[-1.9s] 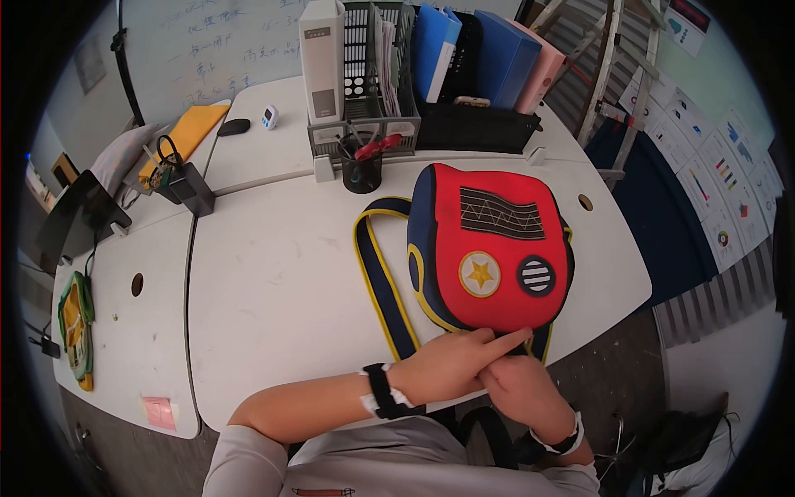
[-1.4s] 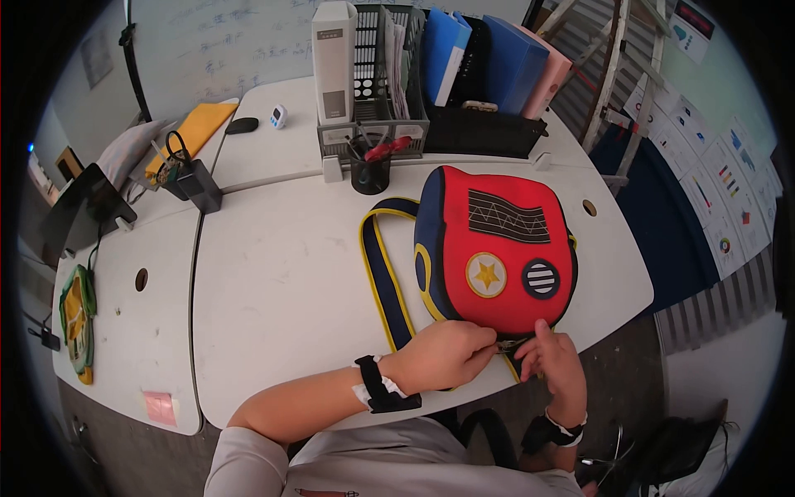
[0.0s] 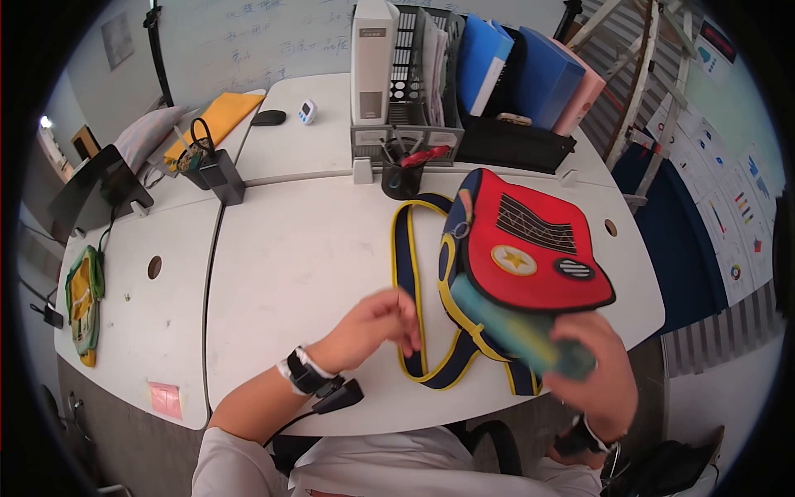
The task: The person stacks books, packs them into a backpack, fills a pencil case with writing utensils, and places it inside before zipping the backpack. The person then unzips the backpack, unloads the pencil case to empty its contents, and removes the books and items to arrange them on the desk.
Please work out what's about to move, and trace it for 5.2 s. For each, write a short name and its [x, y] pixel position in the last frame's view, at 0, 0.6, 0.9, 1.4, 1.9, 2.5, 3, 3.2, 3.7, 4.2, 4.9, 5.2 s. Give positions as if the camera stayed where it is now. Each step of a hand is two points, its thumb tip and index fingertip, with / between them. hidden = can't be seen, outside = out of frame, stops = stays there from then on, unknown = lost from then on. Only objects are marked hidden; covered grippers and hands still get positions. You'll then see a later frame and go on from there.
translucent teal pencil case: [519, 328] [336, 310] [341, 307] [353, 286] [319, 277] [323, 285] [373, 267] [360, 270] [327, 307] [336, 325] [325, 319] [295, 284]
bunch of colored pencils: hidden hidden hidden [361, 291] [319, 307] [312, 301] [295, 252] [306, 242] stops
yellow highlighter: hidden hidden hidden [352, 290] [339, 296] [328, 289] [320, 222] [335, 191] stops
small blue pencil sharpener: hidden hidden hidden hidden hidden hidden hidden hidden hidden hidden [362, 265] [357, 217]
left hand: [409, 322]/[410, 319] [318, 312]/[344, 285] [324, 302]/[347, 281] [303, 274]/[336, 262] [316, 281]/[336, 266] [330, 302]/[330, 293] [257, 247]/[264, 233] [255, 254]/[252, 226] [312, 310]/[302, 248] [333, 332]/[311, 253] [310, 310]/[310, 251] [261, 255]/[261, 235]
right hand: [549, 380]/[557, 341] [328, 333]/[340, 308] [327, 324]/[335, 299] [359, 246]/[357, 227] [282, 260]/[297, 235] [306, 271]/[310, 246] [386, 236]/[397, 219] [383, 239]/[389, 220] [312, 315]/[318, 298] [312, 261]/[316, 249] [344, 269]/[332, 260] [347, 224]/[350, 205]

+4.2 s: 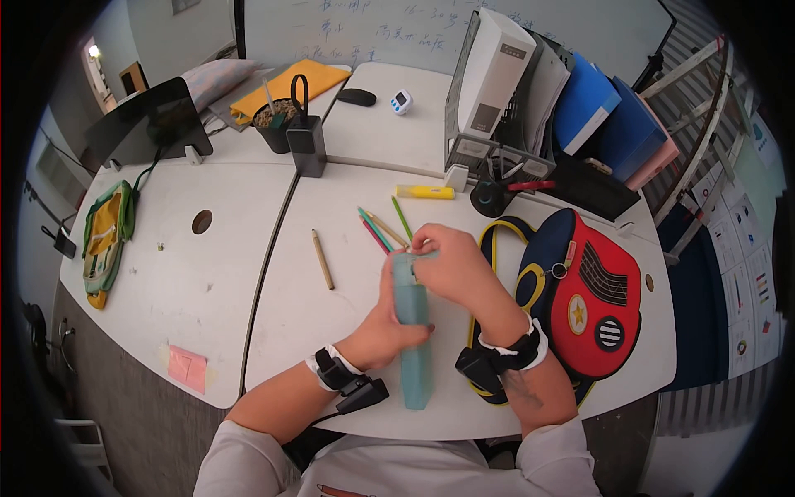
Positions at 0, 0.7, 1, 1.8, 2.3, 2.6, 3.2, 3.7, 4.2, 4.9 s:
red and navy backpack: [584, 293] [584, 293] [584, 293] [596, 303] [601, 308] [606, 308] [613, 300] [610, 315] [614, 296] [643, 295]
translucent teal pencil case: [412, 328] [402, 320] [373, 277] [347, 231] stops
small blue pencil sharpener: hidden [439, 271] [445, 223] [470, 213] stops
bagged green cable: hidden hidden hidden hidden hidden hidden [602, 387] [498, 359] [418, 357] [418, 353]
lavender spiral notebook: hidden hidden hidden hidden hidden hidden [581, 404] [520, 363] [445, 352] [436, 355]
worn coverless booklet: hidden hidden hidden hidden hidden hidden [537, 350] [437, 359] [378, 362] [361, 364]
left hand: [423, 337]/[413, 252] [409, 312]/[408, 250] [356, 242]/[351, 219] [336, 247]/[322, 225] [521, 356]/[528, 303] [537, 378]/[557, 322] [532, 307]/[542, 270] [433, 316]/[450, 308] [390, 361]/[369, 314] [383, 376]/[355, 315]
right hand: [416, 262]/[420, 249] [443, 276]/[433, 265] [461, 234]/[467, 215] [602, 305]/[610, 285] [616, 310]/[618, 292] [595, 271]/[591, 253] [621, 393]/[613, 365] [531, 409]/[519, 355] [562, 308]/[559, 300] [462, 364]/[476, 321]

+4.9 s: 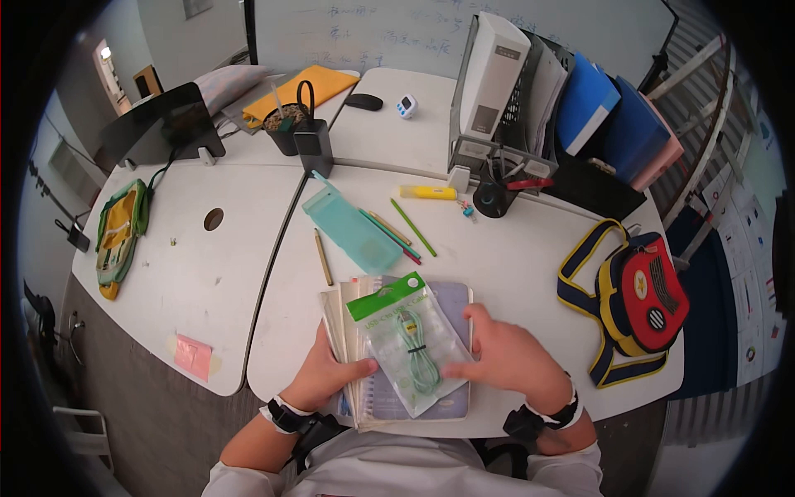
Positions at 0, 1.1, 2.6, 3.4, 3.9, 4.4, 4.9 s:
bagged green cable: [410, 344] [378, 145] stops
lavender spiral notebook: [429, 348] [466, 342] [572, 280] stops
worn coverless booklet: [355, 354] [393, 348] [533, 271] stops
coverless book with yellow highlighting: hidden [349, 353] [430, 254] [409, 182] stops
coverless book with handwritten notes: hidden [333, 346] [384, 358] [442, 307] [480, 247] stops
orange and blue book: hidden hidden [431, 408] [390, 354] [401, 351] [398, 352] [384, 356]
purple cartoon book: hidden hidden [468, 385] [468, 385] [468, 385] [469, 352] [458, 352]
left hand: [376, 367]/[353, 308] [374, 366]/[353, 309] [342, 346]/[345, 306] [373, 363]/[349, 321] [369, 370]/[346, 347] [371, 368]/[340, 323] [362, 361]/[336, 325]
right hand: [456, 359]/[471, 317] [508, 315]/[520, 281] [478, 280]/[477, 249] [478, 309]/[482, 278] [447, 322]/[443, 313] [453, 316]/[465, 310] [433, 330]/[462, 304]

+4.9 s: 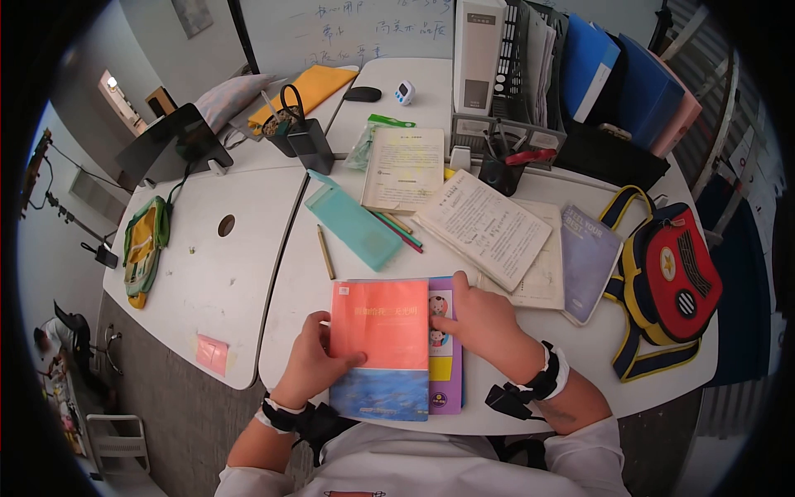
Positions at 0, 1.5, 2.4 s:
orange and blue book: [379, 349] [271, 302] [271, 302]
purple cartoon book: [442, 347] [359, 233] [347, 233]
blue cartoon book: hidden [406, 346] [436, 352]
left hand: [359, 354]/[335, 319] [331, 301]/[312, 260] [406, 374]/[399, 364]
right hand: [433, 321]/[464, 293] [449, 317]/[463, 278] [460, 355]/[461, 344]

